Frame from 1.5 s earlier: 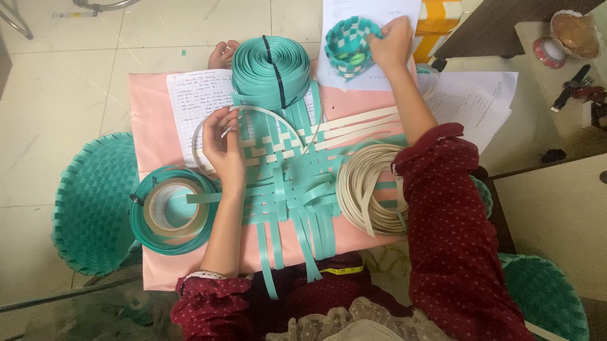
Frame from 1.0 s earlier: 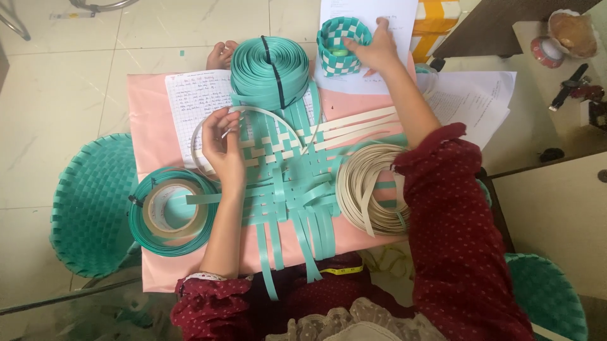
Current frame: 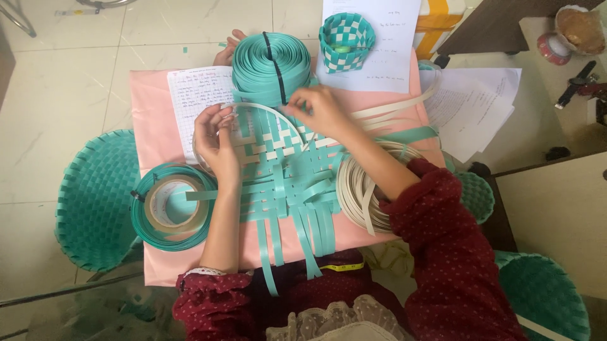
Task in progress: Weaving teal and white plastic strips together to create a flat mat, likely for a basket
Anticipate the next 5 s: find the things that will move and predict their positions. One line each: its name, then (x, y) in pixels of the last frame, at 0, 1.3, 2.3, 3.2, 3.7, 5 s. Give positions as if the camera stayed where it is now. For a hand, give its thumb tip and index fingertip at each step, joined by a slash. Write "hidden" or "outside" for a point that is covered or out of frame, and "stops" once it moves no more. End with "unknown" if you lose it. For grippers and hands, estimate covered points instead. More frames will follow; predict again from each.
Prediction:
long white plastic strip: (258, 106) (475, 64) (444, 76) (425, 93) (416, 98) (415, 99)
left hand: (225, 125)/(218, 105) (262, 132)/(274, 129) (270, 143)/(278, 132) (278, 135)/(285, 117) (291, 138)/(295, 116) unknown
right hand: (287, 110)/(291, 106) outside outside (333, 99)/(335, 95) (330, 100)/(326, 107) (317, 110)/(320, 96)

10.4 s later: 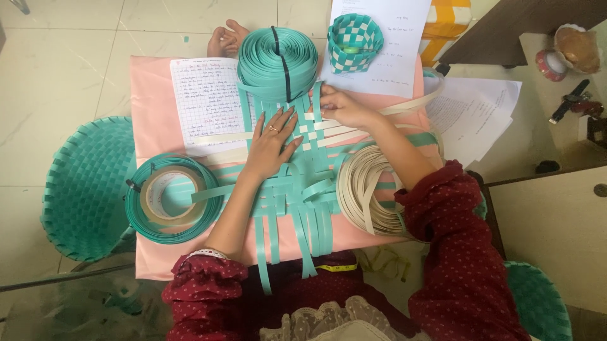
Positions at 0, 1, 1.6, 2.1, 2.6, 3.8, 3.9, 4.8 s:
left hand: (303, 138)/(299, 113) (304, 140)/(297, 113) (305, 142)/(298, 113) (305, 141)/(298, 114) (305, 140)/(297, 114) (305, 142)/(294, 112) (305, 140)/(294, 108) (271, 130)/(272, 111)
right hand: (320, 114)/(311, 113) (308, 120)/(306, 113) (312, 116)/(314, 102) (338, 117)/(338, 112) (329, 115)/(329, 109) (350, 117)/(356, 106) (337, 121)/(342, 112) (336, 119)/(344, 112)

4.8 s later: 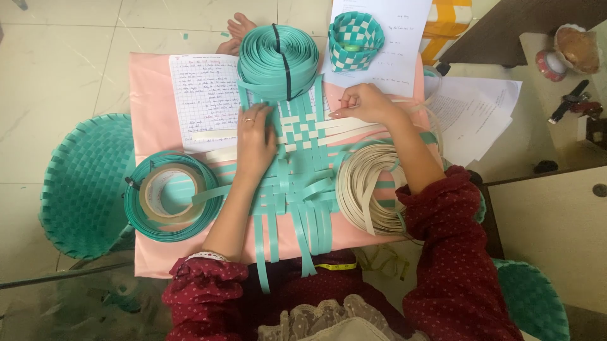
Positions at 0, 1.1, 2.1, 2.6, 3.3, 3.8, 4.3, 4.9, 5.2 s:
long white plastic strip: (417, 101) (350, 104) (350, 104) (380, 110) stops
left hand: (271, 128)/(272, 108) (296, 133)/(299, 113) (297, 133)/(291, 112) (297, 134)/(289, 111) (297, 135)/(283, 107) stops
right hand: (336, 117)/(345, 110) (360, 102)/(368, 99) (360, 101)/(364, 97) (298, 121)/(291, 109) (292, 116)/(290, 112) (288, 106)/(285, 109) (293, 98)/(286, 103) (289, 113)/(288, 110) (302, 108)/(302, 104)

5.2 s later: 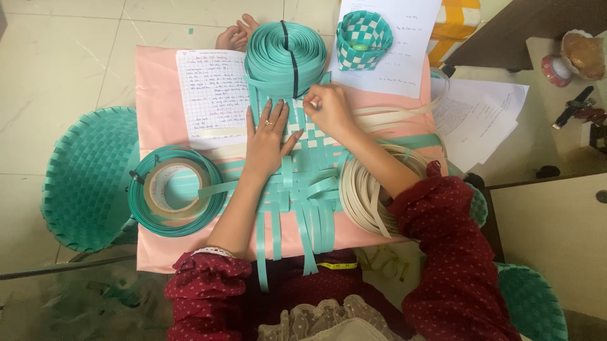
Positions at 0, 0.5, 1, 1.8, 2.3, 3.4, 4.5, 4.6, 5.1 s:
right hand: (307, 106)/(307, 102) (306, 112)/(303, 108) (300, 112)/(297, 109) (298, 115)/(293, 109) (301, 110)/(295, 105) (299, 107)/(295, 101) (305, 112)/(299, 96) (303, 113)/(298, 97) (299, 107)/(295, 94)

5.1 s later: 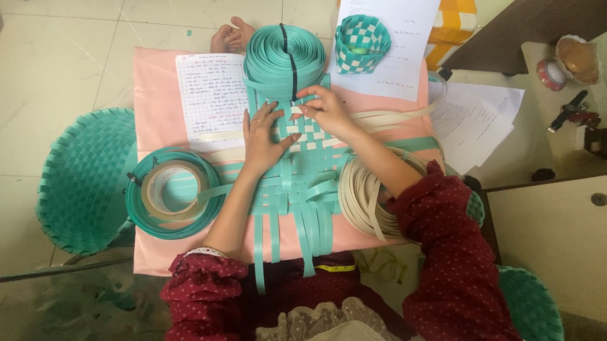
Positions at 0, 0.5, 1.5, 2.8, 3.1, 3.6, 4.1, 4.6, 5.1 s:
long white plastic strip: (382, 113) (381, 113) (380, 115) (359, 109) (356, 104) (358, 106) (358, 110) (362, 115) (365, 115)
left hand: (299, 137)/(284, 115) (299, 136)/(285, 114) (295, 131)/(283, 116) (269, 125)/(266, 113) (272, 128)/(269, 121) (280, 127)/(269, 118) (274, 118)/(272, 119) (260, 108)/(264, 108) (264, 108)/(263, 115)
right hand: (299, 108)/(295, 95) (301, 111)/(294, 98) (300, 111)/(300, 106) (299, 123)/(296, 115) (298, 124)/(296, 110) (300, 124)/(294, 112) (299, 126)/(291, 112) (299, 125)/(289, 115) (292, 111)/(286, 99)

